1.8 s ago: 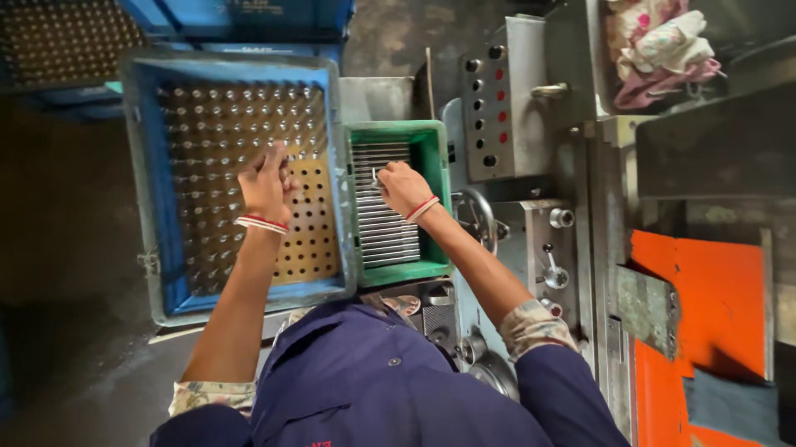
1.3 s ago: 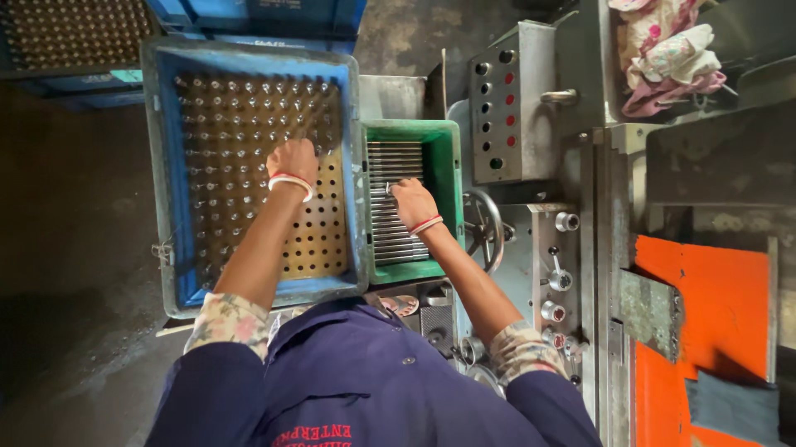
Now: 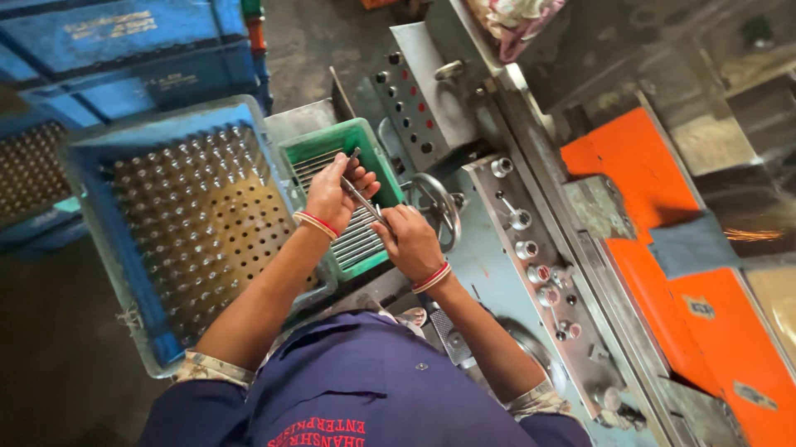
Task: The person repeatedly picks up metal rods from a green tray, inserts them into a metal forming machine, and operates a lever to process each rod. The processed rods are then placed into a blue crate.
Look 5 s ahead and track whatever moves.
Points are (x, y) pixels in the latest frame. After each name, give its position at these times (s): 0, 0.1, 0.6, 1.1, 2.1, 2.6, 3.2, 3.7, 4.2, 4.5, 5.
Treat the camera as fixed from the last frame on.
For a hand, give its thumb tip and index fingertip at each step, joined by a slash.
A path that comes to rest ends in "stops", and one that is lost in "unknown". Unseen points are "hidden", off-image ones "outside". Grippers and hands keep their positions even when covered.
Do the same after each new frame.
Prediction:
steel rod: (361, 199) (377, 213) (392, 207) (387, 216) (415, 183) (755, 148) (723, 236) hidden hidden hidden (744, 252)
small metal clamp collar: (352, 163) (357, 169) (386, 203) (380, 194) (427, 155) (795, 121) hidden hidden hidden hidden hidden
left hand: (341, 153)/(354, 164) (365, 158)/(371, 169) (396, 179)/(388, 202) (411, 185)/(397, 212) (435, 138)/(435, 139) outside (762, 226)/(756, 226) (742, 239)/(733, 239) (737, 240)/(730, 238) (742, 236)/(735, 236) outside
right hand: (370, 226)/(380, 216) (373, 232)/(385, 223) (411, 225)/(410, 215) (399, 240)/(408, 264) (552, 393)/(556, 397) outside outside outside outside outside outside

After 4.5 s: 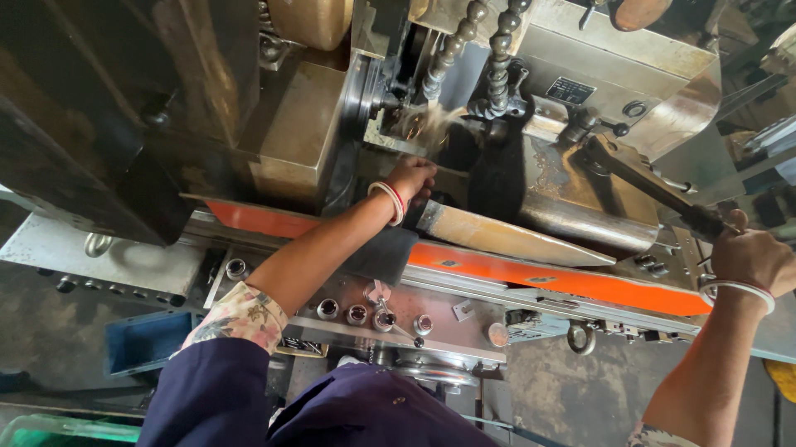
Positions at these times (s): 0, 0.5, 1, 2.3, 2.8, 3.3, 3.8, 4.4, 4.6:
steel rod: hidden (449, 173) (450, 157) (440, 155) (444, 144) (437, 128) (430, 111) stops
steel rod: hidden (437, 114) (456, 119) (445, 114) (447, 161) (449, 159) (437, 125) (438, 118) (431, 130)
small metal clamp collar: hidden (407, 105) (416, 108) (409, 104) (405, 127) (401, 124) (396, 121) stops
left hand: (435, 167)/(433, 168) (452, 106)/(454, 111) (441, 94)/(439, 102) (419, 91)/(428, 106) (419, 113)/(428, 114) (426, 115)/(428, 114) (412, 98)/(412, 99) (408, 94)/(411, 93) (413, 102)/(420, 97)
right hand: (740, 219)/(744, 252) (740, 218)/(746, 257) (745, 224)/(748, 260) (746, 219)/(749, 256) (749, 224)/(748, 255) (754, 217)/(746, 248) (755, 213)/(744, 244) (730, 220)/(746, 237) (713, 233)/(747, 228)

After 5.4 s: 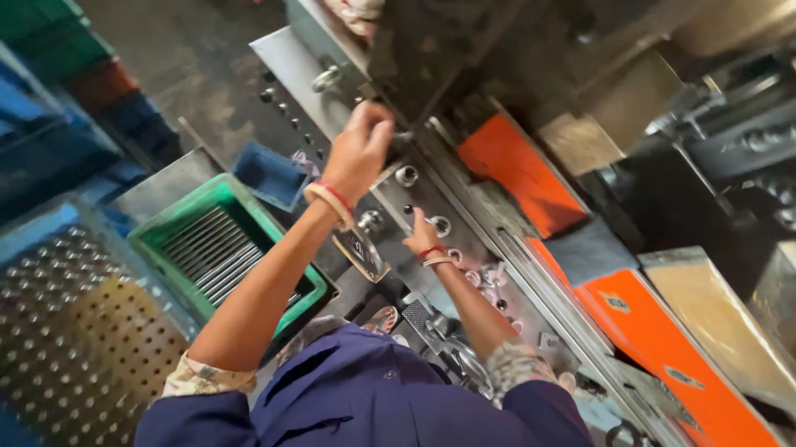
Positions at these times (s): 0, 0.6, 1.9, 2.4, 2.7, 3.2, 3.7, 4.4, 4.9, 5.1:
steel rod: (477, 194) (267, 212) (194, 240) hidden hidden hidden hidden hidden hidden hidden
steel rod: hidden hidden hidden hidden hidden (198, 294) (251, 326) (255, 327) (241, 356) (242, 354)
small metal clamp collar: (456, 170) (249, 194) hidden hidden hidden (163, 282) (186, 294) (223, 312) (221, 334) (220, 329)
left hand: (385, 119)/(385, 117) (266, 175)/(266, 191) (43, 324)/(69, 328) (122, 266)/(129, 267) (101, 259)/(92, 271) (140, 257)/(159, 276) (231, 258)/(241, 261) (251, 307)/(254, 322) (251, 331)/(252, 333) (250, 324)/(253, 327)
right hand: (397, 235)/(409, 199) (299, 194)/(298, 218) (201, 253)/(197, 251) (215, 266)/(208, 260) (223, 274)/(225, 266) (227, 308)/(245, 310) (252, 363)/(274, 347) (266, 359)/(259, 348) (252, 390)/(283, 390) (244, 383)/(287, 389)

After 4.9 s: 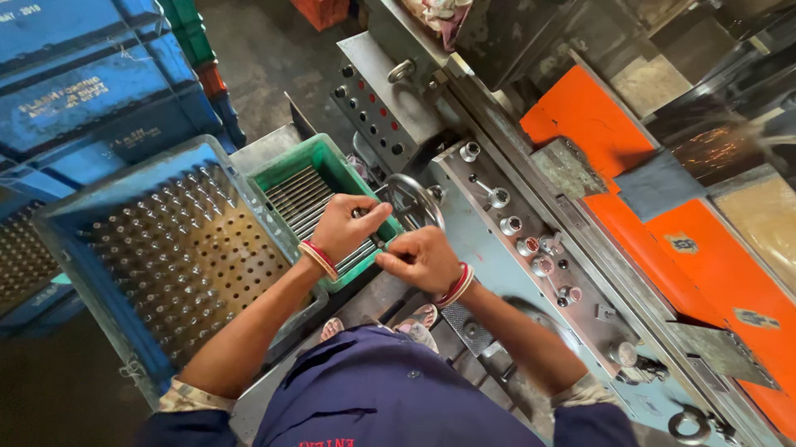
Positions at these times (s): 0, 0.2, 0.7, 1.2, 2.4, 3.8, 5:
steel rod: (373, 233) (378, 227) (329, 229) (540, 106) hidden (681, 183) (696, 179)
small metal clamp collar: (359, 212) (364, 204) (324, 203) (566, 79) hidden hidden hidden
left hand: (387, 208)/(381, 219) (390, 197)/(386, 208) (326, 185)/(328, 190) (583, 58)/(583, 64) (693, 176)/(688, 176) (747, 137)/(738, 142) (741, 118)/(742, 129)
right hand: (382, 261)/(406, 266) (379, 251)/(410, 265) (500, 295)/(499, 307) (717, 360)/(731, 361) outside outside outside

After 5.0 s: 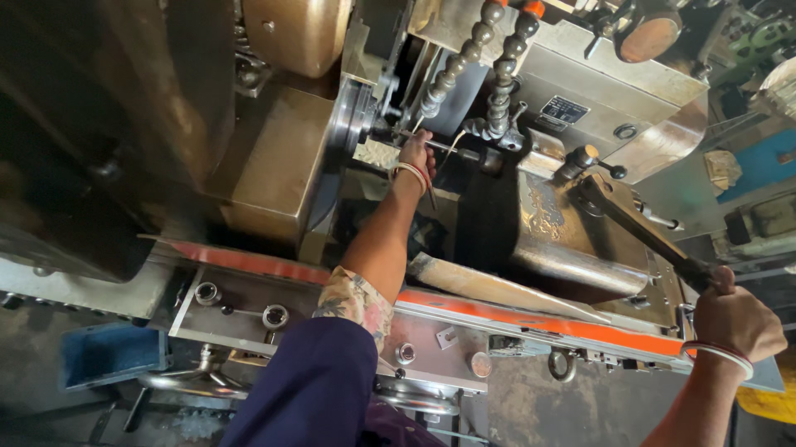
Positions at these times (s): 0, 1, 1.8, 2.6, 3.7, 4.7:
long metal lever with black grip: (647, 230) (655, 231) (644, 236) (612, 250) hidden hidden
steel rod: (435, 144) (435, 186) hidden (421, 214) outside outside
steel rod: (430, 194) (427, 169) (429, 142) (404, 149) hidden hidden
small metal clamp collar: (400, 135) (392, 162) hidden (425, 163) outside hidden
left hand: (425, 123)/(433, 131) (419, 136)/(425, 147) (400, 120)/(401, 115) (445, 177)/(450, 165) outside outside
right hand: (727, 276)/(725, 308) (734, 273)/(725, 295) (721, 277)/(724, 314) (340, 368)/(345, 345) outside outside

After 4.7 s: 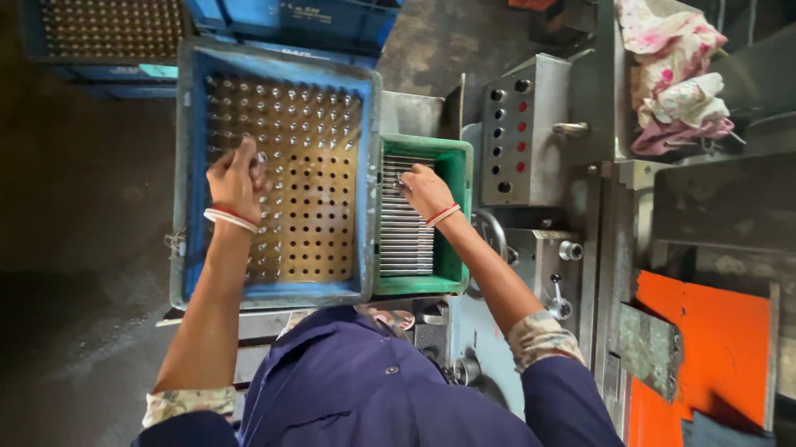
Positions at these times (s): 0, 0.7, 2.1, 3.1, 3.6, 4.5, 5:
steel rod: hidden hidden (446, 288) (441, 318) (434, 245) outside (719, 432)
small metal clamp collar: hidden hidden (448, 262) (441, 290) (570, 330) outside hidden
left hand: (249, 141)/(253, 156) (294, 133)/(293, 134) (478, 271)/(465, 266) (474, 300)/(454, 313) (455, 218)/(444, 228) outside outside
right hand: (400, 188)/(405, 185) (406, 209)/(411, 205) (440, 321)/(438, 323) (447, 340)/(443, 363) (480, 350)/(471, 371) outside outside

